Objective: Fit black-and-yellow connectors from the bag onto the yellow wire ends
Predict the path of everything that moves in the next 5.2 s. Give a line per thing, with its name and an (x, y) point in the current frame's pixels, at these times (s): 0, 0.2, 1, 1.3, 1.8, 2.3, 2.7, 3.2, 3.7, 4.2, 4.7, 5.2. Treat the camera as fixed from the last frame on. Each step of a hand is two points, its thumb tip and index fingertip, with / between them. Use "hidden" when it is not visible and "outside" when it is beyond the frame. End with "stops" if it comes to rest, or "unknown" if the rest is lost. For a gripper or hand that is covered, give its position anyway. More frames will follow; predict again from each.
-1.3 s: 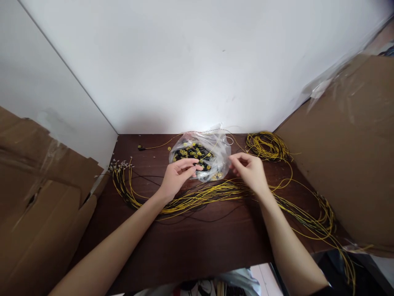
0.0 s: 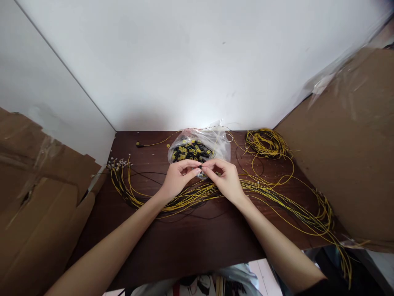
left hand: (201, 171)/(202, 166) (202, 172)/(203, 167) (202, 173)/(203, 170) (201, 171)/(203, 167) (202, 170)/(204, 168) (202, 171)/(204, 168) (200, 169)/(200, 165) (200, 169)/(196, 166) (201, 171)/(198, 166) (200, 172)/(198, 168) (200, 172)/(198, 169) (201, 170)/(195, 156)
right hand: (205, 168)/(202, 168) (205, 168)/(202, 169) (204, 170)/(202, 170) (214, 162)/(209, 162) (209, 166)/(205, 163) (210, 167)/(208, 166) (210, 166)/(208, 165) (207, 167)/(202, 165) (204, 169)/(199, 168) (203, 171)/(201, 172) (203, 173)/(200, 174) (199, 173)/(196, 166)

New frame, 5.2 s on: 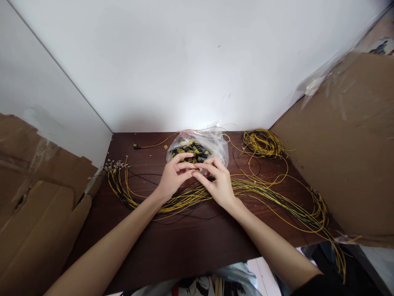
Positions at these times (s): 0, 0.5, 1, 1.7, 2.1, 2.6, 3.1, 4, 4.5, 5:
thin yellow wire: (198, 171) (199, 171) (199, 170) (197, 165) (199, 165) (199, 168) (197, 167) (194, 165) (188, 167) (188, 167)
black-and-yellow connector: (195, 169) (195, 168) (196, 167) (189, 162) (192, 163) (194, 167) (192, 165) stops
left hand: (198, 171)/(193, 156) (199, 174)/(197, 160) (200, 175)/(201, 163) (192, 165)/(195, 157) (194, 166)/(196, 158) (197, 171)/(201, 165) (193, 168)/(198, 164) (190, 166)/(195, 163) stops
right hand: (196, 174)/(194, 167) (201, 172)/(194, 167) (197, 173)/(196, 166) (208, 166)/(201, 165) (210, 165)/(205, 164) (205, 169)/(202, 167) (206, 169)/(203, 167) (202, 161)/(200, 164) (204, 160)/(193, 155) (206, 161)/(199, 159)

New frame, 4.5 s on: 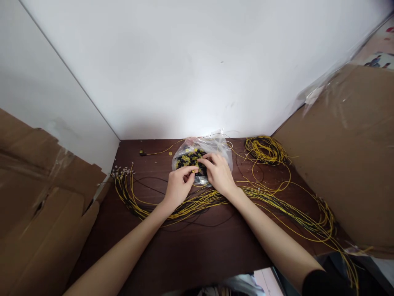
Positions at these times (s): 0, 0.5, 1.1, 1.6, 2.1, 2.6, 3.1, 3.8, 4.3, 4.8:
right hand: (208, 167)/(198, 162) (210, 167)/(204, 165) (202, 166)/(198, 161) (202, 167)/(202, 165) (207, 166)/(205, 167) (204, 172)/(198, 173) (205, 173)/(201, 176) (205, 173)/(200, 178) (202, 173)/(200, 173) (204, 171)/(202, 172)

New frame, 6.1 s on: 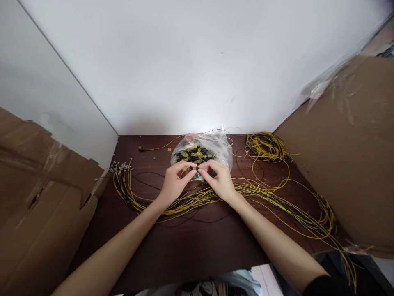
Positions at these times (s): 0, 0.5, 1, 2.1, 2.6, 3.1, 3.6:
thin yellow wire: (193, 170) (193, 170) (192, 171) (195, 172) (198, 166) (198, 171) (198, 176)
left hand: (195, 171)/(197, 168) (195, 171)/(198, 168) (196, 172)/(196, 169) (195, 174)/(200, 167) (186, 184)/(199, 165) (197, 172)/(199, 162) (195, 171)/(199, 163)

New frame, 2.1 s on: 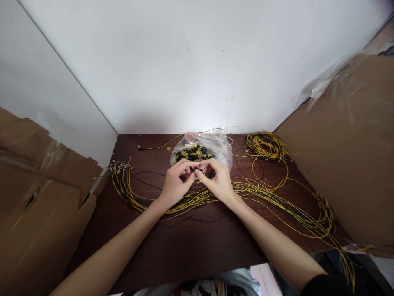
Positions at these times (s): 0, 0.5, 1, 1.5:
left hand: (194, 173)/(200, 167) (186, 183)/(198, 164) (197, 171)/(199, 161) (194, 170)/(198, 163)

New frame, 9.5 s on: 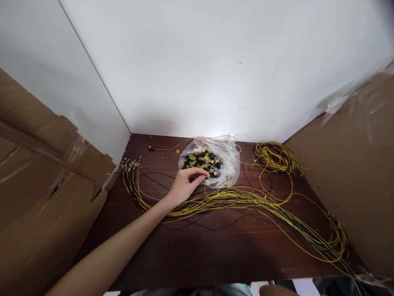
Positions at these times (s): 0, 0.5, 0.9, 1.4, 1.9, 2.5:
left hand: (205, 177)/(210, 177) (206, 177)/(210, 177) (205, 176)/(209, 175) (204, 175)/(204, 170) (203, 172)/(202, 168) (204, 174)/(202, 163)

